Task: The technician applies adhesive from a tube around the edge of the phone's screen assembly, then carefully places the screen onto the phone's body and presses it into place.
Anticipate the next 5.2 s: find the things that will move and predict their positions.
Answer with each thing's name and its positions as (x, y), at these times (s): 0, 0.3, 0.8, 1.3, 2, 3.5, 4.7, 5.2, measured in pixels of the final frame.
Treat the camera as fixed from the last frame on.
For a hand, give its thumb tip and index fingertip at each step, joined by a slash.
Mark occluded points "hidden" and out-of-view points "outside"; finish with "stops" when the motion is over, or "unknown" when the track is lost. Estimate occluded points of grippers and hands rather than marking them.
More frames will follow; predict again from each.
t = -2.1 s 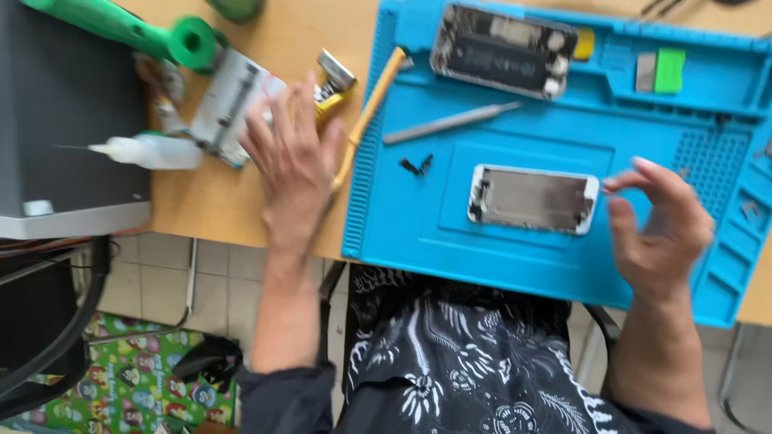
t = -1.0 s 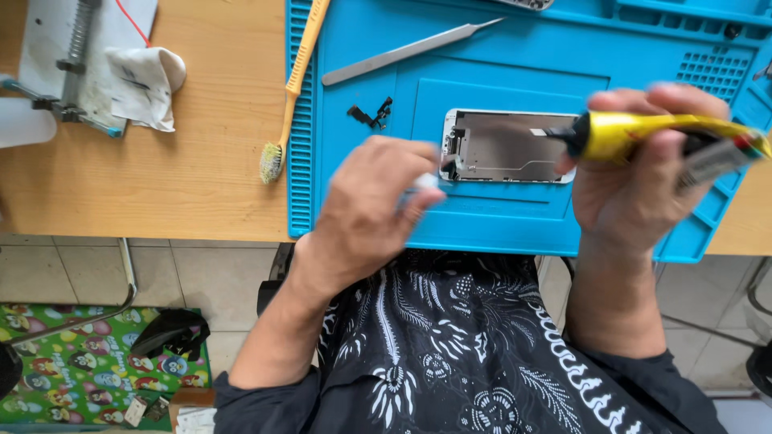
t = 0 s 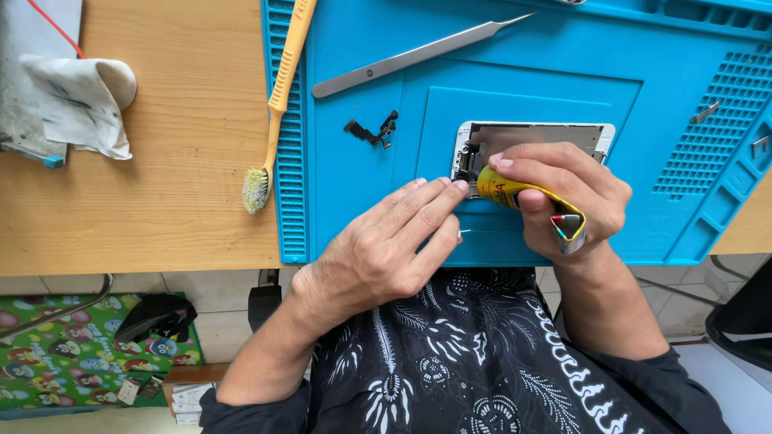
yellow glue tube: (528, 200) (527, 200) (526, 200) (524, 199) (532, 202) outside (163, 49) (163, 49)
white glue cap: (457, 234) (459, 233) (459, 233) (459, 232) (461, 232) (586, 288) (122, 135) (122, 135)
white phone screen assembly: (531, 157) (532, 158) (531, 158) (529, 158) (529, 157) (614, 218) (539, 182) (526, 198)
small black flex cable: (373, 130) (373, 130) (373, 130) (373, 130) (373, 130) (373, 130) (373, 130) (424, 125)
left hand: (465, 230)/(450, 224) (461, 222)/(450, 221) (457, 219)/(450, 224) (461, 221)/(450, 221) (462, 223)/(450, 222) (621, 323)/(651, 298) (366, 164)/(348, 149) (422, 142)/(415, 152)
right hand: (532, 194)/(500, 169) (529, 196)/(500, 169) (528, 198)/(498, 170) (528, 195)/(499, 171) (534, 200)/(504, 172) outside/(713, 254) (517, 205)/(555, 119) (541, 194)/(559, 186)

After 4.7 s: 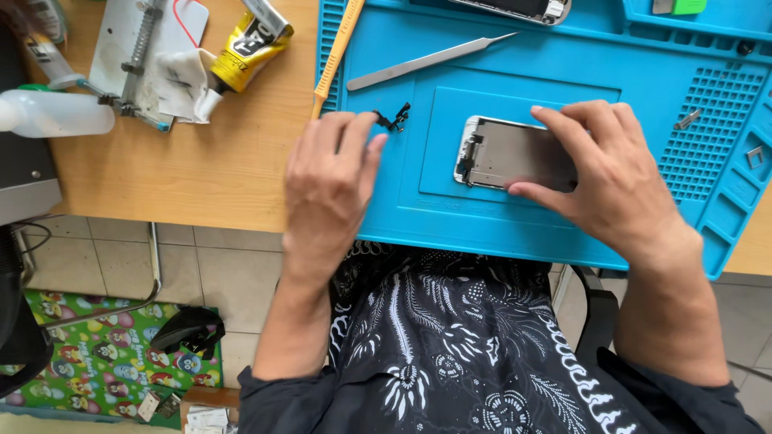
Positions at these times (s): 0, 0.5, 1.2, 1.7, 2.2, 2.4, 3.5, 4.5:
white phone screen assembly: (525, 156) (518, 176) (522, 169) (515, 173) (507, 168) (506, 165) (507, 161) (509, 158)
small black flex cable: (392, 119) (430, 106) (479, 109) (473, 126) stops
left hand: (384, 134)/(371, 120) (423, 107)/(417, 114) (493, 106)/(478, 117) (469, 137)/(479, 131) (465, 143)/(478, 133) (469, 142)/(482, 129) stops
right hand: (514, 189)/(540, 109) (536, 180)/(551, 173) (503, 117)/(508, 93) (488, 108)/(495, 114) (484, 106)/(489, 116) (484, 108)/(487, 117) (490, 104)/(486, 115) (491, 98)/(483, 111)

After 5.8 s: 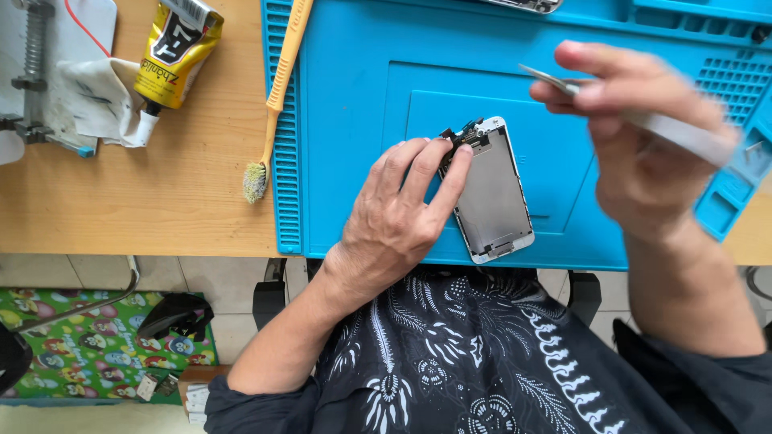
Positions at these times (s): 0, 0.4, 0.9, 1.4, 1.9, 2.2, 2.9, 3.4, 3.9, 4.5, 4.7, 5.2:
metal tweezers: (633, 116) (606, 171) (607, 166) (613, 159) (617, 164) (614, 165) (609, 166) (612, 164) (608, 162) (610, 153) stops
right hand: (605, 106)/(582, 99) (514, 152)/(507, 149) (513, 153)/(508, 149) (515, 154)/(512, 148) (515, 151)/(510, 147) (513, 153)/(508, 149) (513, 153)/(507, 146) stops

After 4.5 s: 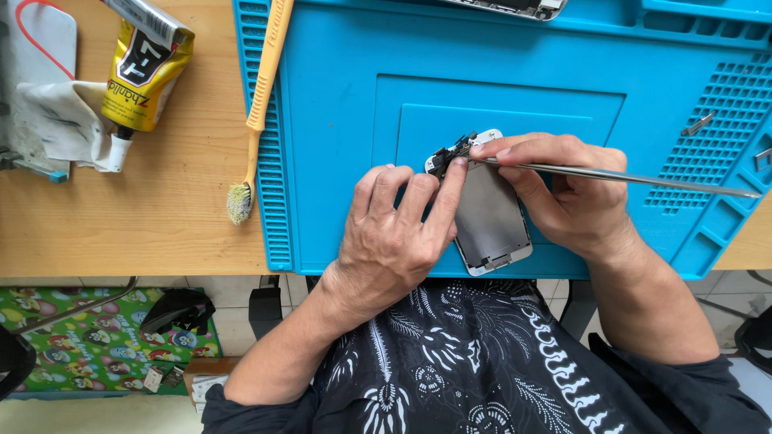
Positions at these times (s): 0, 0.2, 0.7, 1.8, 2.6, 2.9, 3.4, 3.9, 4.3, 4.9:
metal tweezers: (615, 176) (623, 173) (620, 175) (650, 164) (643, 247) (469, 235) (466, 230) (468, 225) (491, 221) (481, 203)
left hand: (437, 195)/(461, 159) (436, 195)/(460, 159) (437, 195)/(460, 161) (447, 204)/(451, 182) (442, 166)/(432, 156) (431, 166)/(431, 159) (443, 168)/(428, 159) (447, 157)/(427, 156) (445, 156)/(431, 157) (461, 188)/(424, 191)
right hand: (508, 165)/(503, 161) (516, 165)/(511, 157) (513, 167)/(508, 159) (564, 161)/(566, 146) (540, 206)/(530, 202) (458, 188)/(435, 178) (443, 190)/(457, 177) (447, 183)/(458, 174) (479, 174)/(476, 157) (485, 145)/(459, 147)

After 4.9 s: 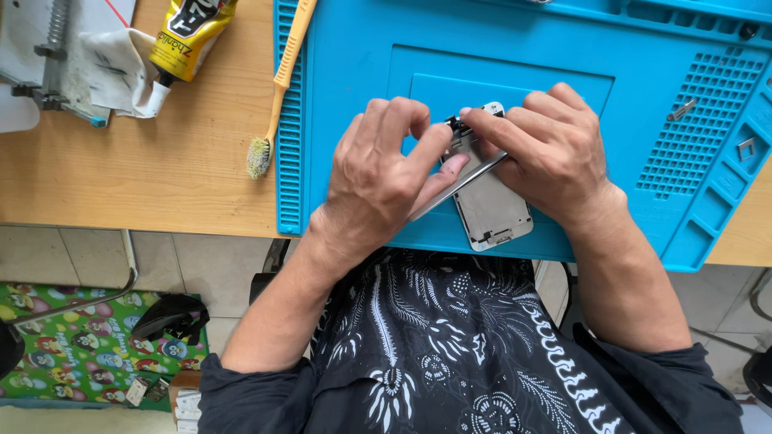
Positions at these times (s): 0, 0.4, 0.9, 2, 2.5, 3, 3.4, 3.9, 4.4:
small black flex cable: (457, 124) (459, 129) (457, 130) (473, 124) (477, 123) (475, 124) (475, 123) (473, 125) (481, 124)
metal tweezers: (482, 170) (484, 167) (483, 169) (653, 147) (628, 134) (635, 139) (623, 137) (560, 192) (551, 202)
left hand: (465, 145)/(432, 144) (449, 131)/(435, 136) (442, 113)/(427, 127) (445, 115)/(457, 122) (443, 119)/(462, 119) (446, 119)/(462, 119) (447, 122)/(464, 119) (452, 138)/(462, 120) (452, 114)/(465, 119)
right hand: (488, 115)/(465, 116) (490, 117)/(472, 126) (489, 116)/(472, 127) (603, 126)/(560, 108) (540, 115)/(513, 110) (543, 116)/(513, 114) (537, 120)/(507, 114) (494, 159)/(482, 140) (492, 166)/(479, 141)

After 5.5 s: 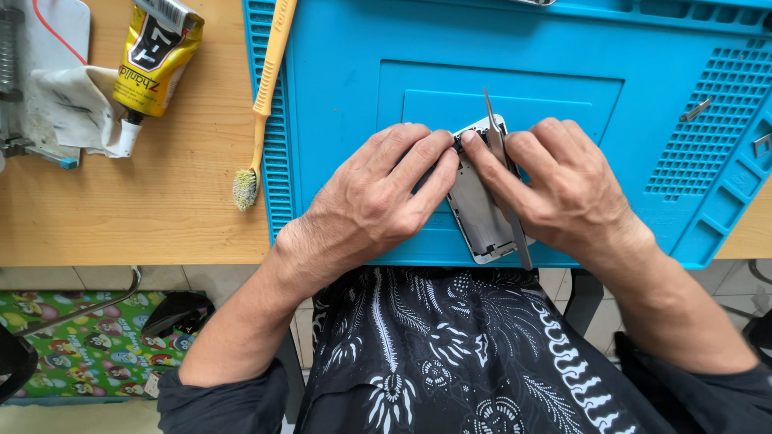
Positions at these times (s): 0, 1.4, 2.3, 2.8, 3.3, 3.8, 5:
white phone screen assembly: (487, 192) (500, 202) (499, 202) (516, 204) (527, 200) (525, 200) (506, 199)
small black flex cable: (460, 141) (470, 149) (469, 149) (495, 146) (508, 139) (505, 140) hidden
metal tweezers: (507, 178) (508, 166) (514, 163) (585, 126) (556, 124) stops
small black earpiece speaker: (771, 19) (771, 19) (771, 19) (771, 19) (771, 19) (771, 11) (477, 133)
left hand: (436, 155)/(450, 150) (436, 153)/(465, 143) (455, 177)/(461, 166) (467, 171)/(469, 168) (460, 171)/(506, 151) (464, 167)/(504, 151) (449, 158)/(470, 147)
right hand: (484, 149)/(465, 132) (499, 141)/(480, 135) (496, 145)/(471, 135) (606, 95)/(572, 100) outside (748, 22)/outside (482, 139)/(485, 137)

